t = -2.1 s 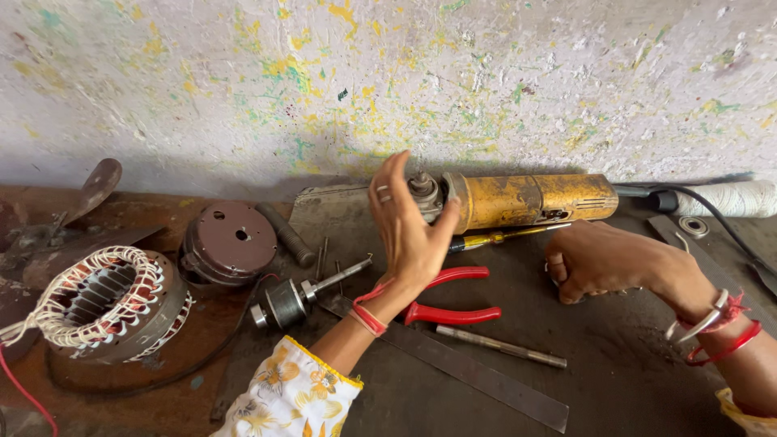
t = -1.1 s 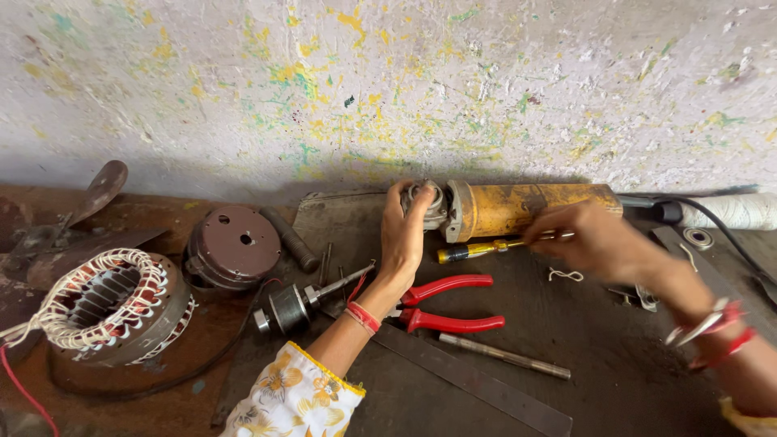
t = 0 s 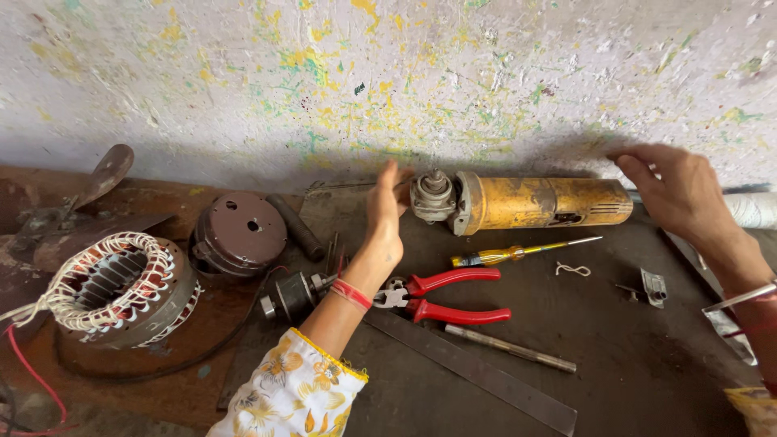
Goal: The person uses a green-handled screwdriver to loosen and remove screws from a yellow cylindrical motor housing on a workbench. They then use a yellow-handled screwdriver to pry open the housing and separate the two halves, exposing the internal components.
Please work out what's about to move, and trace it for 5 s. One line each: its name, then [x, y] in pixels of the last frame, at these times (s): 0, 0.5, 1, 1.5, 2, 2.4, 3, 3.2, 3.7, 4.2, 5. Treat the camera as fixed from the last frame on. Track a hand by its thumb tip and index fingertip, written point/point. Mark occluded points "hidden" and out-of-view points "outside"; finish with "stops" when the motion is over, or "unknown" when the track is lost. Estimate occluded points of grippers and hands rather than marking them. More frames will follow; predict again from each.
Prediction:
yellow angle grinder: [527, 203] [536, 217] [531, 223] [532, 222] [530, 223] [532, 221] [546, 213] [556, 212] [548, 210] [552, 209] [557, 208]
green-handled screwdriver: hidden hidden hidden hidden [523, 171] [563, 105] [506, 144] [520, 134] [513, 137] [506, 134] [487, 140]
left hand: [395, 165]/[411, 171] [451, 223]/[438, 191] [454, 231]/[441, 194] [458, 234]/[449, 200] [442, 186]/[460, 191] [430, 171]/[447, 176] [417, 166]/[443, 177] [414, 167]/[438, 174] stops
right hand: [620, 164]/[614, 160] [605, 186]/[622, 196] [533, 196]/[521, 194] [548, 196]/[540, 201] [534, 185]/[520, 181] [577, 102]/[551, 92] [479, 159]/[473, 157] [492, 156]/[482, 162] [491, 156]/[481, 167] [484, 156]/[474, 166] [462, 165]/[467, 164]

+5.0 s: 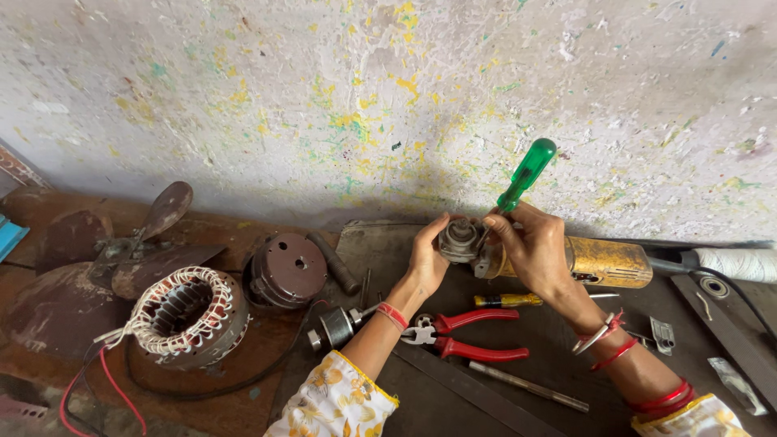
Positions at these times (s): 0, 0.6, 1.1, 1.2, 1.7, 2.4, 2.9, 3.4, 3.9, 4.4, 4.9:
yellow angle grinder: [571, 260] [573, 262] [574, 262] [573, 261] [575, 259] [585, 261] [585, 261] [585, 261] [585, 261] [585, 261] [536, 258]
green-handled screwdriver: [510, 200] [521, 191] [518, 193] [515, 196] [507, 202] [495, 196] [504, 181] [496, 196] [499, 186] [499, 187] [509, 199]
left hand: [444, 215]/[464, 220] [445, 217]/[465, 220] [447, 217]/[466, 220] [446, 218]/[467, 221] [446, 218]/[464, 220] [519, 150]/[530, 127] [536, 176]/[534, 146] [521, 169]/[525, 146] [523, 172]/[518, 149] [487, 198]/[482, 148] [486, 276]/[476, 222]
right hand: [488, 221]/[492, 219] [502, 212]/[499, 212] [497, 215]/[496, 216] [495, 216]/[496, 216] [489, 222]/[492, 220] [481, 221]/[488, 214] [488, 195]/[492, 190] [489, 196]/[497, 172] [488, 193]/[491, 180] [498, 192]/[535, 124] [519, 177]/[533, 133]

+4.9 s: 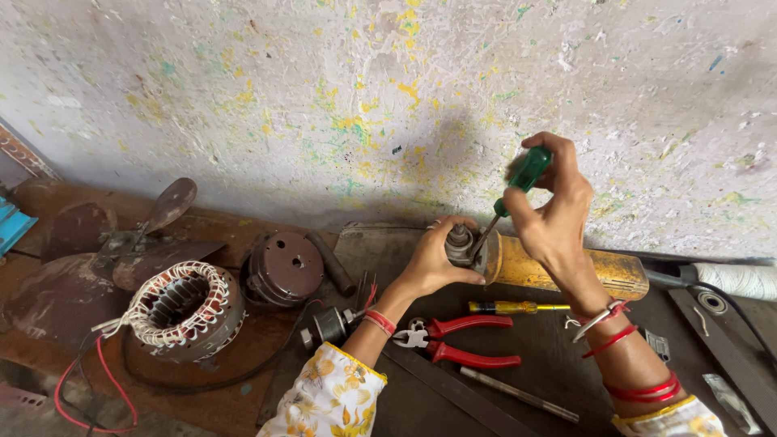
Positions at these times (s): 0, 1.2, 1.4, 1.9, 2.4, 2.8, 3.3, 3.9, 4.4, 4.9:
yellow angle grinder: [529, 263] [569, 264] [523, 264] [545, 263] [547, 264] [544, 266] [541, 264] [544, 264] stops
green-handled screwdriver: [504, 204] [477, 205] [487, 199] [500, 196] [499, 196] [496, 200] [497, 198] [495, 194] [489, 196] [471, 232]
left hand: [482, 281]/[473, 227] [486, 278]/[468, 233] [484, 280]/[470, 229] [466, 264]/[473, 220] [468, 273]/[473, 211] [471, 273]/[470, 210] [470, 271]/[470, 212] [474, 272]/[466, 202] [473, 240]/[475, 223] [473, 237]/[472, 239]
right hand: [514, 183]/[528, 141] [466, 144]/[482, 152] [474, 152]/[497, 146] [494, 160]/[504, 129] [505, 151]/[514, 131] [501, 145]/[511, 134] [505, 149]/[508, 132] [513, 141]/[511, 126] [494, 158]/[503, 127] [482, 168]/[465, 152]

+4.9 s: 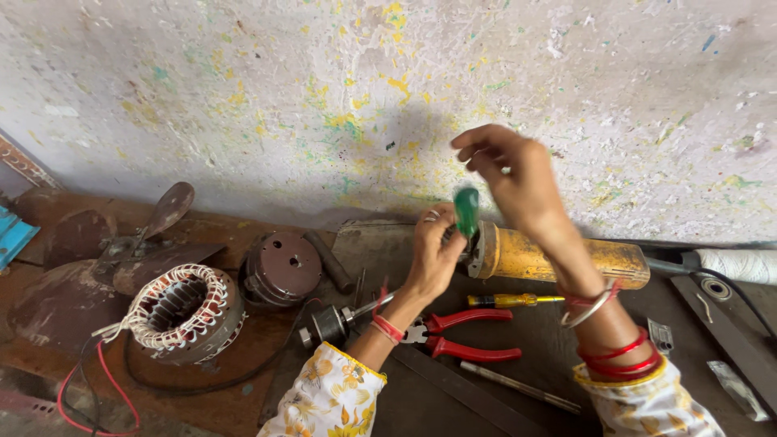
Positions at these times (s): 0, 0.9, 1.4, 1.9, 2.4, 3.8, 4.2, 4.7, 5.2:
yellow angle grinder: [532, 257] [532, 257] [532, 257] [548, 261] [542, 260] [566, 262] [532, 267] stops
green-handled screwdriver: [467, 226] [573, 385] [573, 385] [575, 391] [543, 333] [491, 193] [486, 197] [489, 208] [475, 202]
left hand: [470, 231]/[469, 233] [468, 252]/[473, 246] [475, 248]/[477, 239] [467, 273]/[461, 211] [465, 269]/[459, 226] [470, 273]/[473, 235] [475, 240]/[478, 221] [485, 245]/[478, 240] [482, 242]/[470, 239]
right hand: [476, 159]/[458, 144] [527, 157]/[510, 152] [513, 241]/[500, 234] [569, 373]/[544, 372] [547, 351]/[533, 341] [482, 202]/[483, 184] [500, 202]/[504, 153] [484, 189]/[486, 152] [469, 181]/[479, 139]

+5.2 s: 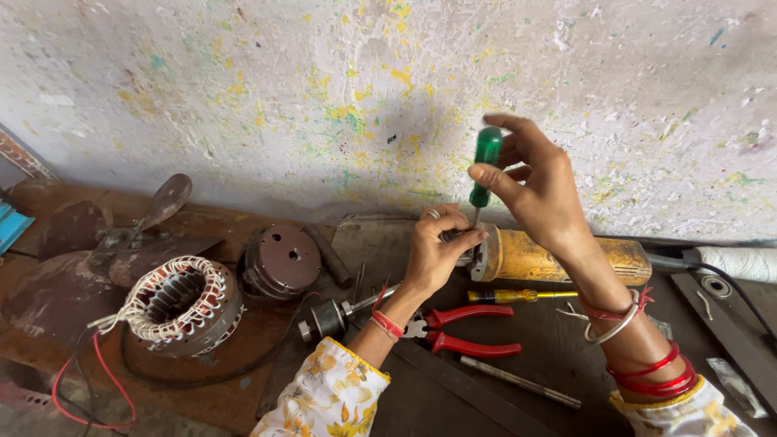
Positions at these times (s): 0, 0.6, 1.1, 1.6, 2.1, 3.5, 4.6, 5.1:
green-handled screwdriver: [480, 194] [483, 190] [484, 191] [489, 189] [481, 186] [474, 192] [491, 173] [563, 148]
left hand: [485, 236]/[473, 233] [480, 228]/[487, 225] [484, 234]/[487, 226] [486, 233]/[487, 229] [485, 234]/[488, 225] [488, 236]/[471, 232] [482, 232]/[476, 217] [473, 258]/[478, 248]
right hand: [473, 173]/[484, 129] [485, 170]/[488, 119] [476, 175]/[477, 145] [467, 183]/[474, 141] [470, 186]/[474, 173] [472, 200]/[476, 182] [482, 181]/[485, 184] [549, 155]/[553, 161]

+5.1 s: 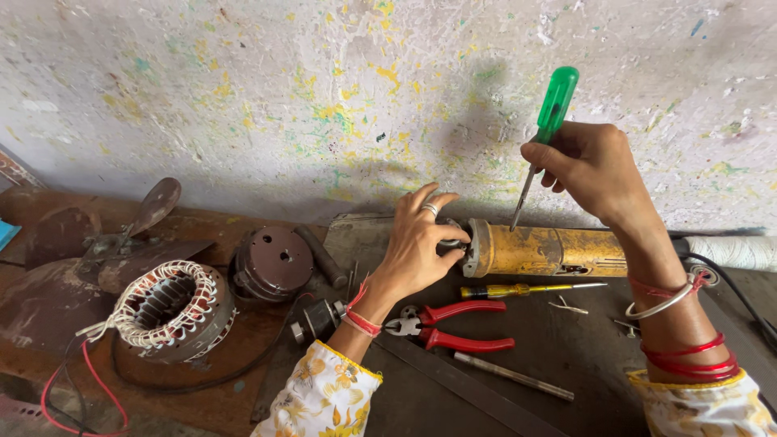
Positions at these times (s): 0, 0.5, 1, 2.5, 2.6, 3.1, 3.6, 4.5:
green-handled screwdriver: [540, 143] [545, 141] [535, 147] [451, 180] [451, 180] [447, 184] [441, 194] [448, 197]
left hand: [459, 254]/[463, 244] [480, 252]/[471, 250] [479, 242]/[469, 248] [426, 203]/[430, 229] [425, 204]/[430, 229] [423, 205]/[424, 208] [426, 222]/[438, 219] [448, 228]/[445, 224]
right hand: [528, 150]/[533, 157] [533, 147]/[539, 155] [526, 153]/[530, 156] [447, 191]/[446, 176] [447, 191]/[446, 176] [439, 197]/[448, 181] [434, 207]/[438, 189] [455, 149]/[451, 127]

